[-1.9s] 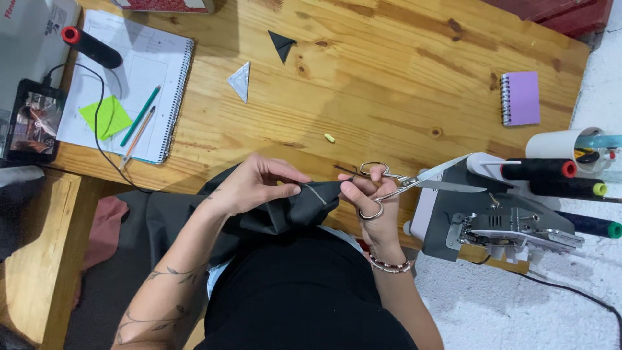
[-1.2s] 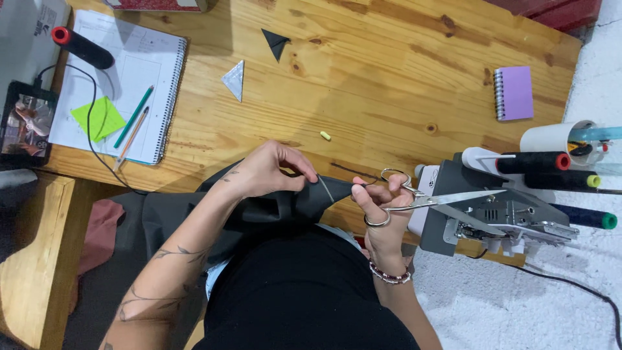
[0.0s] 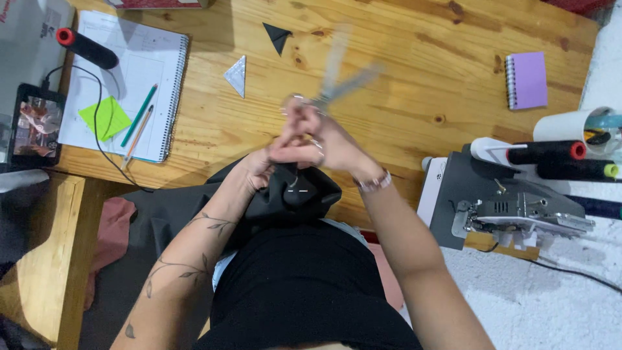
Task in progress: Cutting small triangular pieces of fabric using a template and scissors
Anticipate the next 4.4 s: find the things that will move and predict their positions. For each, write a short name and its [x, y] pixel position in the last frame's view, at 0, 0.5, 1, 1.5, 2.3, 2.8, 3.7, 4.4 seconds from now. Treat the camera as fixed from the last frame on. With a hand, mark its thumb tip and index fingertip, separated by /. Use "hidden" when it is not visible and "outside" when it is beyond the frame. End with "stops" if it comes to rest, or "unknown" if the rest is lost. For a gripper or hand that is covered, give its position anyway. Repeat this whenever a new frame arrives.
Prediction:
large black fabric: [260, 206] [264, 204] [267, 203] [264, 199] [232, 204] [229, 204] [250, 207] [248, 209]
metal scissors: [323, 101] [298, 102] [227, 118] [374, 98] [371, 152] [385, 152] [392, 156] [369, 195]
left hand: [295, 150]/[305, 146] [241, 123]/[226, 119] [267, 135]/[277, 135] [301, 150]/[273, 141] [299, 168]/[273, 165] [300, 174]/[272, 173] [319, 186]/[323, 162] [317, 184]/[313, 144]
right hand: [274, 157]/[280, 131] [289, 188]/[273, 174] [252, 175]/[249, 131] [329, 151]/[342, 118] [323, 169]/[352, 163] [337, 157]/[364, 159] [339, 161]/[367, 160] [373, 231]/[393, 210]

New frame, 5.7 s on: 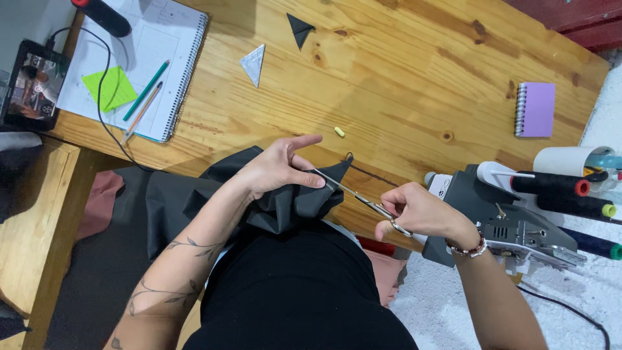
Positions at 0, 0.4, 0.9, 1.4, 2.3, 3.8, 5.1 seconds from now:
large black fabric: [253, 206] [253, 207] [255, 207] [253, 204] [254, 183] [267, 184] [275, 181]
metal scissors: [367, 202] [367, 204] [362, 203] [380, 149] [373, 138] stops
small black fabric triangle with thread tail: hidden hidden hidden hidden [324, 166] [319, 73] [314, 1]
left hand: [321, 188]/[323, 140] [322, 189]/[322, 139] [324, 189]/[325, 142] [320, 191]/[330, 138] [297, 219]/[325, 214] [272, 147]/[276, 139] [274, 219]/[262, 164]
right hand: [367, 239]/[403, 221] [366, 237]/[401, 223] [361, 237]/[395, 222] [369, 169]/[390, 181] [351, 159]/[349, 153] [319, 75]/[326, 65] [334, 169]/[336, 127]

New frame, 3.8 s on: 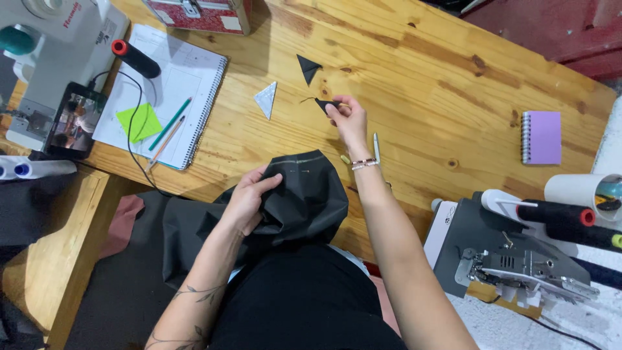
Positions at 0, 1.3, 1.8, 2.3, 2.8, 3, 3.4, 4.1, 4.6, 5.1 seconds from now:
large black fabric: [277, 209] [285, 207] [270, 204] [228, 265] [188, 335] outside outside [203, 303] [235, 304] [239, 319]
small black fabric triangle with thread tail: [328, 106] [324, 43] stops
left hand: [283, 175]/[286, 167] [282, 243]/[273, 191] [257, 177]/[262, 165] [220, 247]/[226, 230] outside outside outside [168, 296]/[170, 286] [172, 288]/[186, 272] [198, 281]/[208, 262]
right hand: [327, 108]/[334, 99] [340, 195]/[343, 155] [319, 165]/[329, 164] [278, 231]/[286, 221] [232, 312]/[250, 318] [201, 345]/[220, 345] outside/[215, 342] [231, 302]/[246, 312] outside outside/[162, 347]

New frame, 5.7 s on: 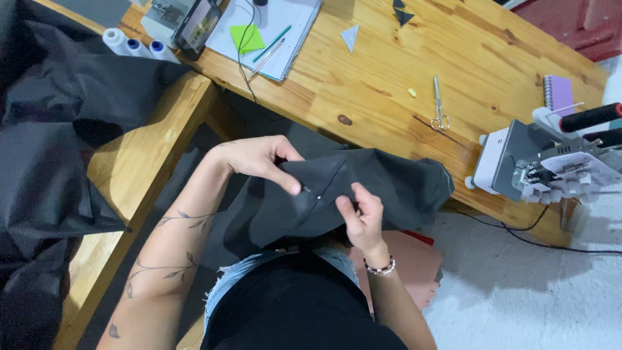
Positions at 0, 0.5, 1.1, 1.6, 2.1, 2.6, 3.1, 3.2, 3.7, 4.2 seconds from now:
large black fabric: [326, 194] [368, 177] [336, 171] [384, 131] [417, 80] [411, 70] [428, 54] [427, 52] [420, 49] [420, 49]
small yellow chalk: [412, 92] [412, 92] [412, 92] [412, 92] [412, 92] [412, 92] [412, 92] [412, 92] [410, 93] [425, 81]
white paper triangle template: [350, 37] [350, 37] [350, 37] [350, 37] [350, 37] [350, 37] [350, 37] [350, 37] [355, 31] [370, 38]
left hand: [306, 205]/[304, 198] [333, 164]/[325, 170] [277, 148]/[267, 153] [342, 117]/[335, 127] [370, 74]/[364, 72] [357, 80]/[351, 77] [405, 88]/[406, 64] [408, 89]/[408, 67] [358, 53]/[354, 28] [361, 47]/[364, 42]
right hand: [344, 198]/[345, 206] [347, 182]/[353, 179] [323, 198]/[319, 210] [413, 162]/[400, 169] [415, 101]/[414, 104] [403, 99]/[406, 106] [406, 99]/[409, 105] [406, 97]/[410, 105] [405, 92]/[412, 93] [422, 79]/[423, 78]

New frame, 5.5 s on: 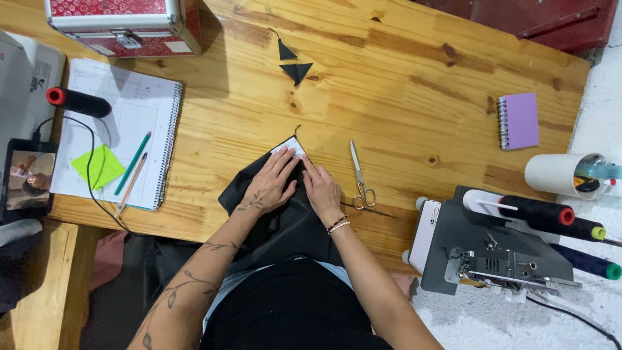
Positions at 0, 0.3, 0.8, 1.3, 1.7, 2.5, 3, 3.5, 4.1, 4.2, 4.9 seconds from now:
small yellow chalk: hidden hidden hidden hidden hidden [322, 176] [320, 171] [308, 165] [297, 162] [296, 161] [285, 159]
left hand: [296, 182]/[300, 157] [298, 183]/[300, 156] [298, 184]/[300, 156] [296, 186]/[301, 156] [288, 151]/[293, 152] [287, 146]/[293, 148] [287, 147]/[294, 148] [287, 147]/[294, 148] [287, 148]/[292, 148] [287, 147]/[292, 147] [284, 144]/[288, 145]
right hand: [305, 172]/[302, 154] [305, 172]/[301, 154] [305, 172]/[301, 153] [305, 172]/[301, 153] [304, 173]/[301, 154] [314, 180]/[319, 160] [316, 176]/[322, 164] [311, 170]/[312, 162] [297, 165]/[297, 156] [293, 164]/[295, 155] [282, 159]/[284, 154]

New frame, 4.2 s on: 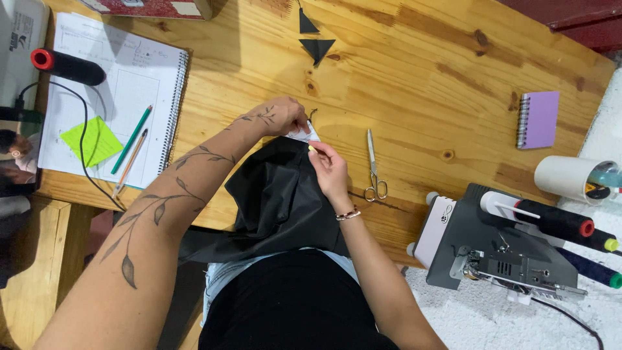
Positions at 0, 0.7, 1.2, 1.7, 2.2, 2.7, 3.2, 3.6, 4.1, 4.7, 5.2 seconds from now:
large black fabric: [281, 204] [281, 204] [281, 204] [281, 204] [281, 204] [281, 204] [281, 204] [281, 204] [285, 196] stops
metal scissors: [373, 168] [373, 168] [373, 168] [373, 168] [373, 168] [373, 168] [373, 168] [373, 168] [372, 174] [380, 178] [371, 164]
small yellow chalk: [311, 148] [299, 144] [287, 139] [316, 135] [300, 142] [310, 144] [329, 148] [353, 143] [359, 142] stops
white paper triangle template: [306, 134] [304, 131] [306, 128] [304, 133] [305, 130] [308, 133] [310, 134] [311, 108] [299, 93] stops
left hand: [299, 131]/[305, 131] [298, 128]/[302, 130] [297, 129]/[298, 129] [296, 130]/[298, 129] [298, 132]/[298, 131] [298, 133]/[297, 130] [298, 132]/[299, 130] [299, 119]/[305, 116] [305, 154]/[303, 143] [329, 137]/[330, 140] [326, 131]/[331, 131]
right hand: [309, 151]/[310, 141] [296, 145]/[298, 139] [284, 142]/[286, 137] [316, 138]/[319, 132] [299, 146]/[299, 140] [310, 149]/[310, 143] [327, 153]/[330, 147] [351, 149]/[355, 142] [375, 190]/[388, 189] [375, 203]/[391, 193] [378, 190]/[388, 177]

